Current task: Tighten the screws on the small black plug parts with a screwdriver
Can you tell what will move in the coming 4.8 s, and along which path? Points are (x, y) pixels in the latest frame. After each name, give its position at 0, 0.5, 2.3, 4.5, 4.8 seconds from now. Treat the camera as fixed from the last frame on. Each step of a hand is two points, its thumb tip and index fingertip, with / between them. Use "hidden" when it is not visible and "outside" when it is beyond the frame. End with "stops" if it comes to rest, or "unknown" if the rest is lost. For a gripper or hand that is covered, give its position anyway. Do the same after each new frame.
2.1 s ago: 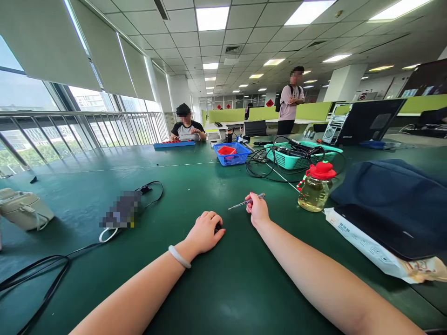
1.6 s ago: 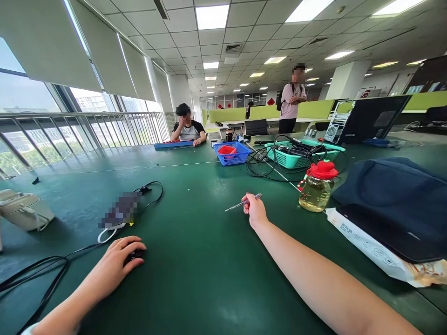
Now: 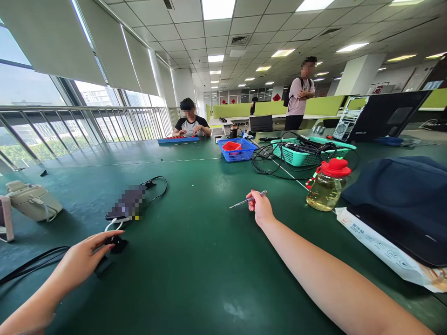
silver screwdriver: (249, 199) (248, 199) (247, 199) (245, 198) (239, 208)
small black plug body: (117, 245) hidden (115, 245) (223, 207) (222, 207)
left hand: (114, 242)/(119, 232) (117, 248)/(124, 238) (110, 246)/(119, 234) (223, 212)/(227, 200) (224, 214)/(226, 201)
right hand: (249, 190)/(249, 197) (248, 189)/(248, 198) (248, 189)/(247, 198) (241, 192)/(241, 201) (232, 204)/(234, 214)

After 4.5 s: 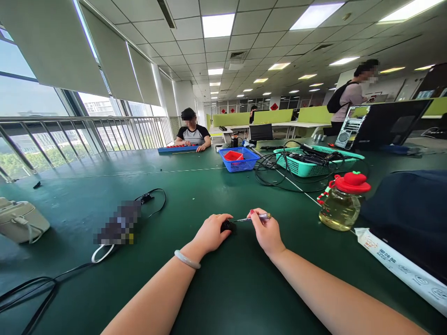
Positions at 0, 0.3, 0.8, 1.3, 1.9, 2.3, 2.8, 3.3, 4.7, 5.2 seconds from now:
silver screwdriver: (254, 218) (248, 231) (245, 234) (243, 234) (236, 253) (235, 254) (239, 246) stops
right hand: (250, 211)/(249, 221) (240, 227)/(242, 239) (240, 227)/(240, 240) (239, 228)/(239, 241) (229, 246)/(234, 255) (228, 250)/(233, 256) (232, 239)/(236, 250) (233, 238)/(235, 248) (234, 235)/(237, 248) (235, 235)/(238, 247)

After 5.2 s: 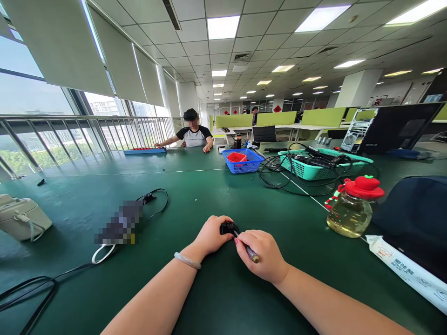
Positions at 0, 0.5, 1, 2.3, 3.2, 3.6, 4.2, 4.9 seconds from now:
silver screwdriver: (247, 248) (249, 243) (257, 232) (259, 222) (257, 219) stops
right hand: (240, 239)/(243, 251) (241, 236)/(247, 249) (250, 220)/(253, 237) (259, 208)/(260, 221) (257, 210)/(256, 216) (255, 212)/(254, 219) stops

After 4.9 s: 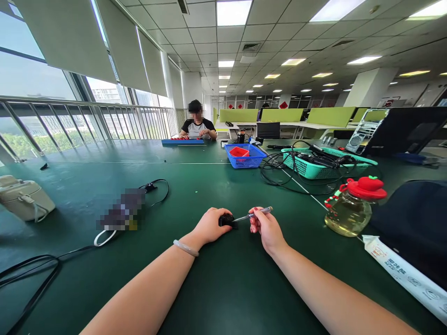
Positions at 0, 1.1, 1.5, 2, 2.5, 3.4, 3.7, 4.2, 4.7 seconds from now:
silver screwdriver: (253, 215) (256, 212) (258, 212) (256, 214) (256, 215) (254, 215) (254, 215) (247, 227) (244, 229)
small black and metal plug insert: hidden (231, 211) (234, 210) (247, 220) (247, 220) (247, 220) hidden hidden hidden
right hand: (253, 207)/(250, 213) (259, 204)/(255, 209) (262, 203)/(258, 208) (255, 207)/(253, 212) (252, 210)/(250, 214) (248, 212)/(246, 220) (248, 213)/(247, 222) (245, 226)/(241, 230) (240, 227)/(237, 233)

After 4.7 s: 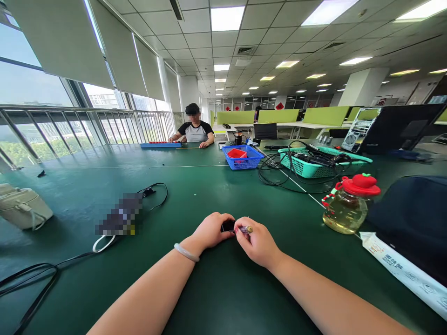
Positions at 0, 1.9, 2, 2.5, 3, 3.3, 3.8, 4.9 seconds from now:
silver screwdriver: (242, 230) hidden (260, 213) (260, 214) (262, 216) (258, 215) stops
small black plug body: (228, 225) (233, 232) (233, 232) (232, 230) (213, 250) (150, 265) (109, 263) (109, 263)
left hand: (233, 233)/(234, 222) (243, 235)/(244, 216) (244, 239)/(246, 220) (239, 238)/(239, 230) (217, 254)/(218, 250) (158, 264)/(160, 259) (113, 238)/(114, 225) (121, 250)/(117, 242)

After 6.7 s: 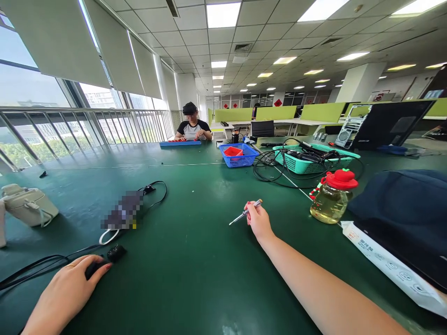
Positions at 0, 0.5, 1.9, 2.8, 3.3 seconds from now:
silver screwdriver: (246, 212) (245, 212) hidden (233, 224) (228, 230)
small black plug body: (116, 252) (116, 252) (201, 220) (216, 216) (216, 215)
left hand: (105, 262)/(101, 263) (108, 248)/(116, 232) (203, 223)/(208, 213) (221, 222)/(219, 213) (220, 221)/(218, 213)

